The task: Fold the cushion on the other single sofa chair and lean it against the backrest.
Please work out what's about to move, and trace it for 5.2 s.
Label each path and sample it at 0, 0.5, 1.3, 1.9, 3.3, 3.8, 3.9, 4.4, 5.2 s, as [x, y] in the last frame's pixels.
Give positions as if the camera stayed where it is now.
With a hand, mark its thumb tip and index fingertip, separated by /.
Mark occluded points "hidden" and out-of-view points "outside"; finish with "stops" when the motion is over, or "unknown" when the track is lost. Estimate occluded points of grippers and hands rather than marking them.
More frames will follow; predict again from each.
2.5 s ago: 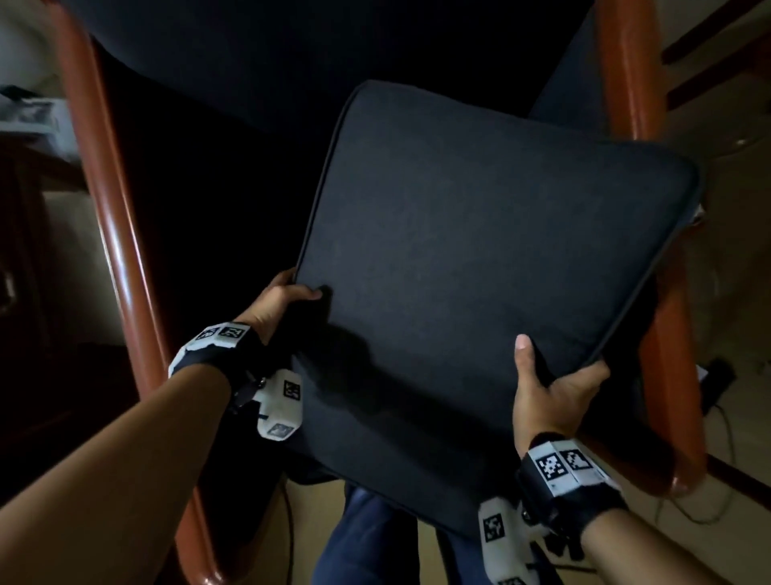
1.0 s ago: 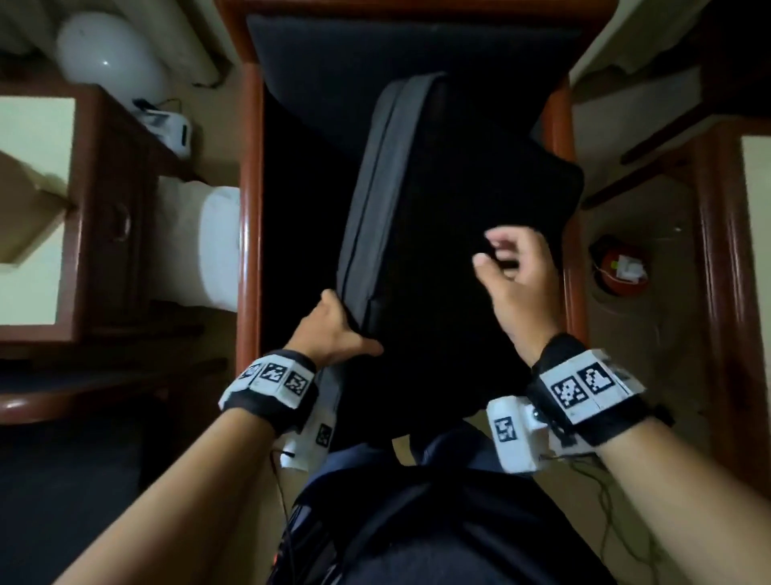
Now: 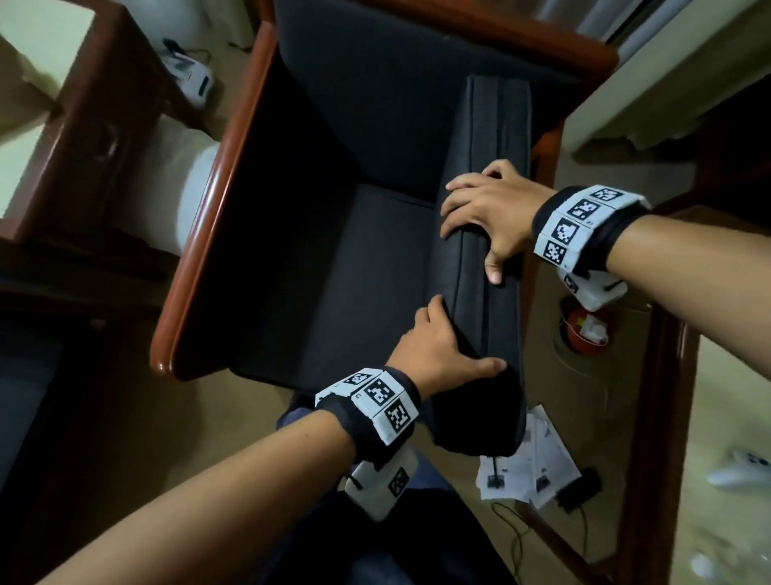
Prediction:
dark gray armchair cushion: [479, 271] [472, 259] [431, 269] [385, 231] [378, 172] [390, 205] [387, 217] [449, 191] [397, 250]
left hand: [504, 362]/[441, 294] [490, 344]/[427, 283] [391, 339]/[359, 251] [272, 252]/[257, 156] [383, 190]/[398, 68] [281, 218]/[297, 89] [276, 224]/[285, 109] [454, 170]/outside [338, 267]/[348, 186]
right hand: [491, 297]/[446, 247] [461, 263]/[441, 208] [469, 267]/[448, 214] [409, 232]/[415, 185] [474, 239]/[548, 150] [450, 245]/[478, 143] [459, 255]/[480, 168] [534, 260]/[586, 144] [492, 221]/[511, 149]

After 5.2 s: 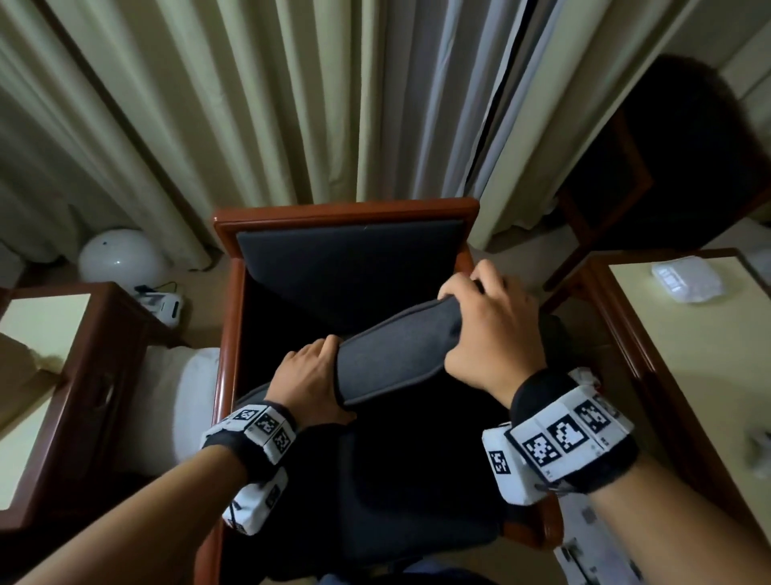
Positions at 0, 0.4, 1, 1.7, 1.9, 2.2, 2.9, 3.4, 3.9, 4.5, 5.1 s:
dark gray armchair cushion: [398, 386] [373, 369] [353, 398] [354, 396] [348, 346] [355, 296] [360, 299] [356, 273] [358, 262] [355, 259] [360, 267]
left hand: [357, 418]/[341, 352] [360, 382]/[356, 309] [293, 406]/[266, 353] [224, 378]/[205, 386] [215, 339]/[184, 354] [210, 282]/[177, 290] [263, 298]/[232, 305] [265, 263]/[231, 255] [271, 245]/[245, 237] [266, 247]/[236, 245] [254, 236]/[273, 246]
right hand: [454, 346]/[444, 302] [528, 315]/[507, 277] [437, 356]/[443, 293] [461, 312]/[476, 294] [465, 256]/[477, 249] [477, 203]/[482, 197] [430, 247]/[450, 234] [418, 253]/[440, 234] [439, 257]/[460, 238] [435, 252]/[452, 236] [466, 255]/[487, 276]

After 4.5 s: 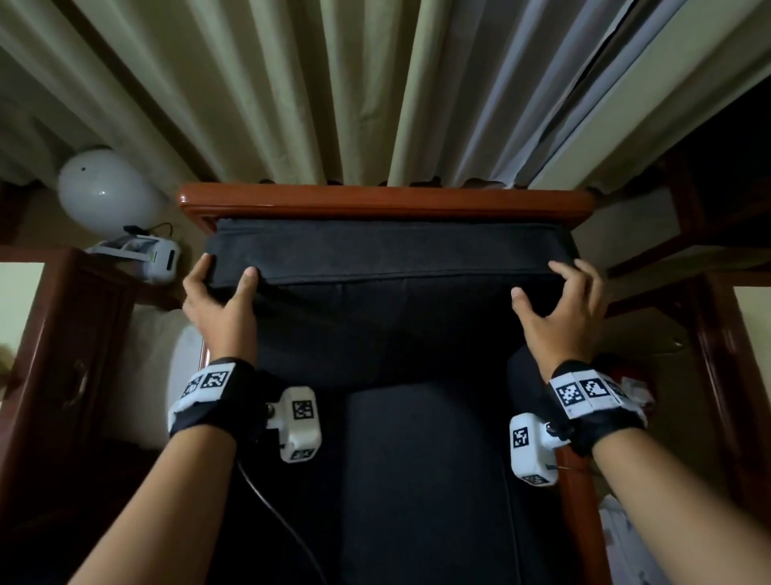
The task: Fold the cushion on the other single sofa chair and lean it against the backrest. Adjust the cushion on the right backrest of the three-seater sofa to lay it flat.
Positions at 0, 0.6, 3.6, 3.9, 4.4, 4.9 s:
left hand: [253, 269]/[209, 255] [231, 256]/[263, 273] unknown
right hand: [517, 294]/[549, 269] [557, 287]/[575, 308] unknown

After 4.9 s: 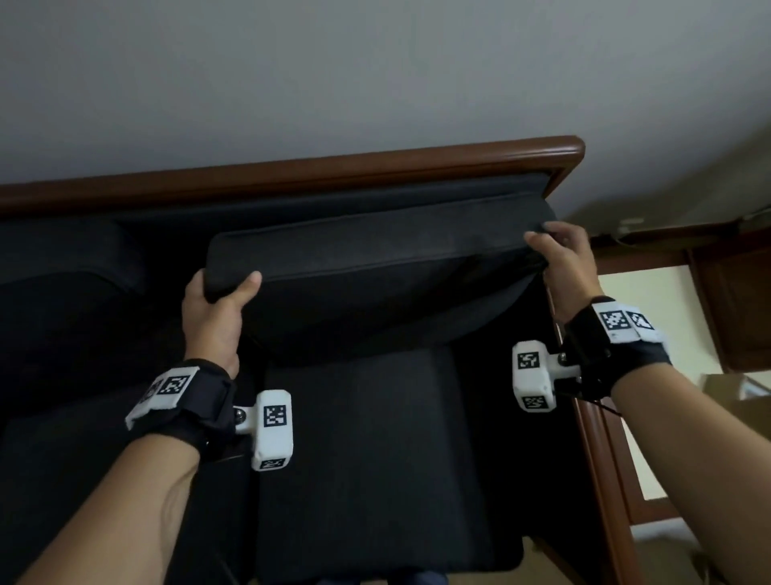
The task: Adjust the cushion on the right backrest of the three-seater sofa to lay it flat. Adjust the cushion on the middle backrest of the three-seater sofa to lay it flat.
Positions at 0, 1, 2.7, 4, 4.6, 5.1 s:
dark gray sofa back cushion: [70, 311] [70, 311] [70, 311] [70, 311] [48, 317] [56, 318]
left hand: [260, 276]/[239, 266] [241, 243]/[221, 270] unknown
right hand: [518, 224]/[537, 221] [527, 236]/[547, 234] unknown

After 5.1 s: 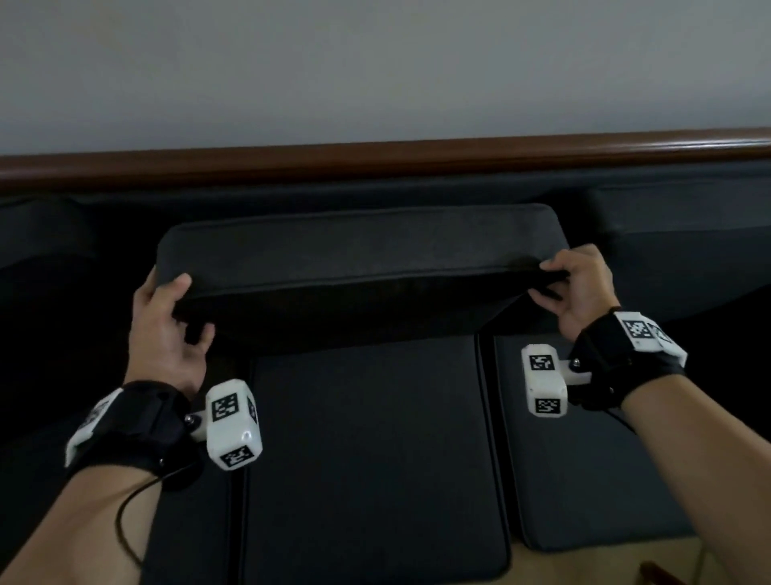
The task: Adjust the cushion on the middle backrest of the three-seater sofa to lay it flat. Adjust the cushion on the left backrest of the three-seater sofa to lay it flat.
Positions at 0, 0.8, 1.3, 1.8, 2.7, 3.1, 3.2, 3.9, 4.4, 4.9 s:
dark gray sofa back cushion: [361, 280] [378, 267] [370, 269] stops
dark gray sofa back cushion: [51, 283] [51, 283] [51, 283] [51, 283] [51, 283] [51, 283] [51, 283] [61, 316] [45, 285] [78, 278]
left hand: [196, 276]/[179, 258] [216, 240]/[192, 228] [212, 314]/[157, 296] unknown
right hand: [546, 268]/[564, 261] [543, 237]/[550, 229] [529, 319]/[538, 303] unknown

